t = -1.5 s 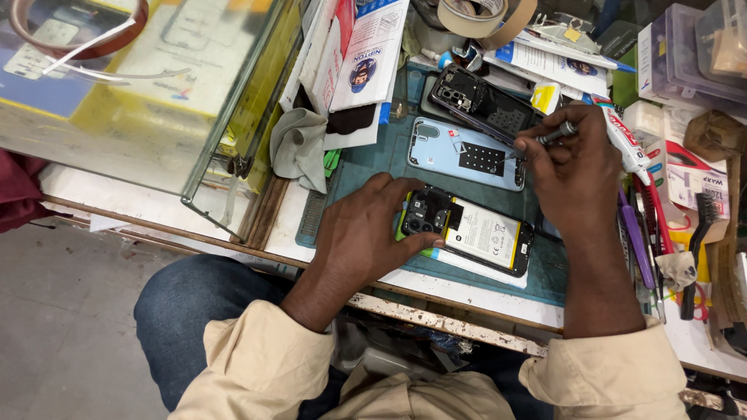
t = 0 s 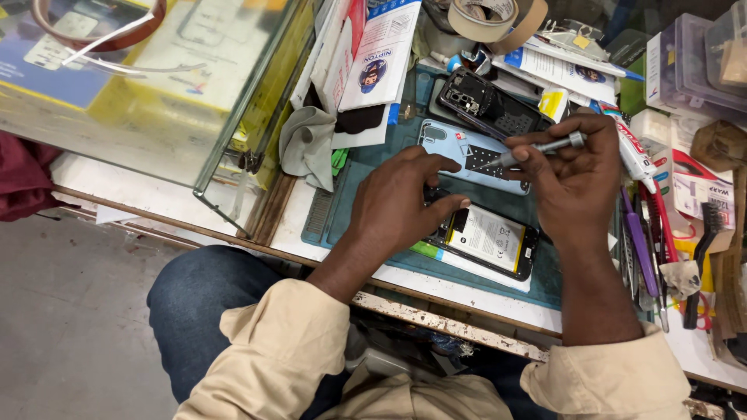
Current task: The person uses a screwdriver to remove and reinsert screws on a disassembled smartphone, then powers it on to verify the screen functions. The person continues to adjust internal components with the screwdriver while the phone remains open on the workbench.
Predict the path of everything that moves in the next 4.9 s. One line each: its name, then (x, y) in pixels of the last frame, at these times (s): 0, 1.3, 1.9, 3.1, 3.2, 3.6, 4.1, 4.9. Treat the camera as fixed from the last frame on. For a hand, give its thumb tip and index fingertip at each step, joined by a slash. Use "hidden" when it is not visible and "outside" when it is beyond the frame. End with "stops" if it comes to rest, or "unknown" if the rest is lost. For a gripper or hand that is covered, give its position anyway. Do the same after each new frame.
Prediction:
gray precision screwdriver: (529, 153) (523, 161) (528, 159) (509, 145) (489, 150) (455, 170) (454, 172) (437, 174)
left hand: (463, 205)/(451, 171) (455, 189)/(452, 184) (456, 185)/(460, 178) (410, 223)/(411, 219) (404, 231)/(404, 228) (405, 239)/(403, 235) stops
right hand: (521, 147)/(558, 132) (515, 159)/(554, 143) (527, 159)/(558, 139) (490, 161)/(525, 121) (477, 164)/(497, 121) (442, 185)/(455, 139) (445, 185)/(459, 145) (438, 190)/(430, 142)

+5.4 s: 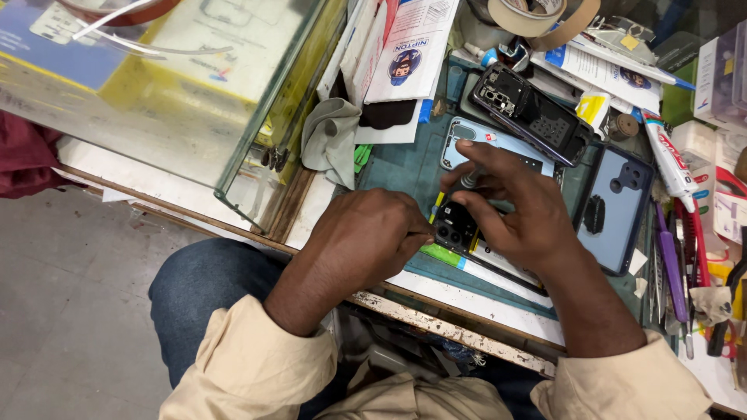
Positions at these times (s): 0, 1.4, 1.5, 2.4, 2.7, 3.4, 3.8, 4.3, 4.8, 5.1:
gray precision screwdriver: (469, 182) (474, 186) (473, 180) (520, 165) (520, 164) (525, 192) (518, 191) (514, 194) (516, 187) (494, 190)
left hand: (428, 246)/(425, 241) (429, 244)/(422, 238) (429, 245)/(424, 239) (429, 244)/(422, 238) (427, 241)/(427, 233) (448, 234)/(449, 225) (452, 233)/(452, 222) (452, 229)/(450, 218) (433, 225)/(428, 219) (423, 235)/(421, 230)
right hand: (456, 197)/(459, 142) (457, 200)/(468, 150) (467, 198)/(473, 142) (498, 169)/(536, 124) (500, 170)/(534, 118) (515, 202)/(556, 151) (502, 201)/(540, 147) (504, 206)/(539, 162) (501, 197)/(542, 160) (475, 201)/(500, 160)

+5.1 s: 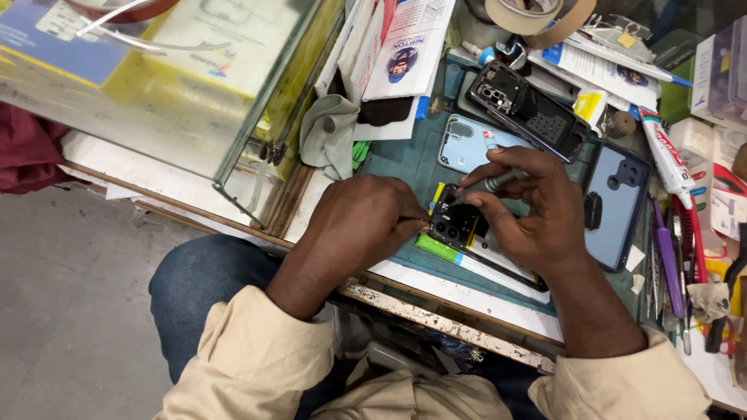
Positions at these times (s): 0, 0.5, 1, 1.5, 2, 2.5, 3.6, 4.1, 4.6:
gray precision screwdriver: (490, 184) (485, 193) (485, 196) (483, 196) (483, 194) (481, 186) (477, 187) (476, 188) (465, 186)
right hand: (472, 196)/(496, 154) (472, 204)/(501, 165) (472, 207)/(498, 170) (475, 208)/(496, 170) (477, 205)/(501, 167) (471, 198)/(491, 162) (466, 196)/(480, 159) (466, 197)/(479, 160) (464, 203)/(466, 145)

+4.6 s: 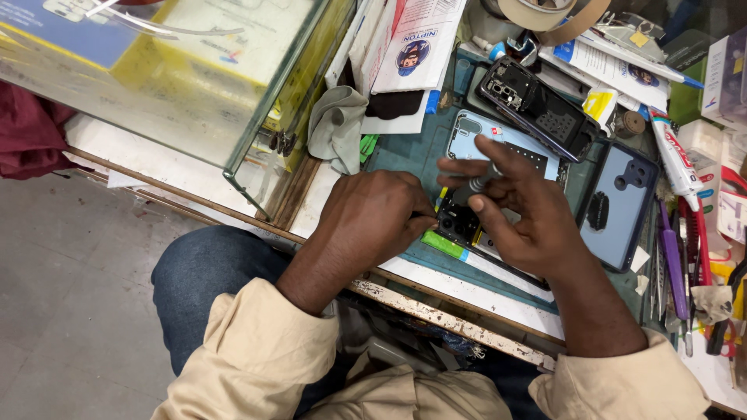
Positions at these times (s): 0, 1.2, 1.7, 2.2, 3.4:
gray precision screwdriver: (477, 184) (478, 185) (479, 186) (515, 177) (520, 184)
left hand: (433, 230)/(424, 222) (432, 229)/(425, 222) (433, 226)/(427, 220) (436, 223)/(433, 216) (456, 216)/(450, 207)
right hand: (475, 202)/(481, 142) (462, 196)/(474, 143) (464, 197)/(476, 141) (501, 185)/(544, 135) (507, 191)/(550, 148)

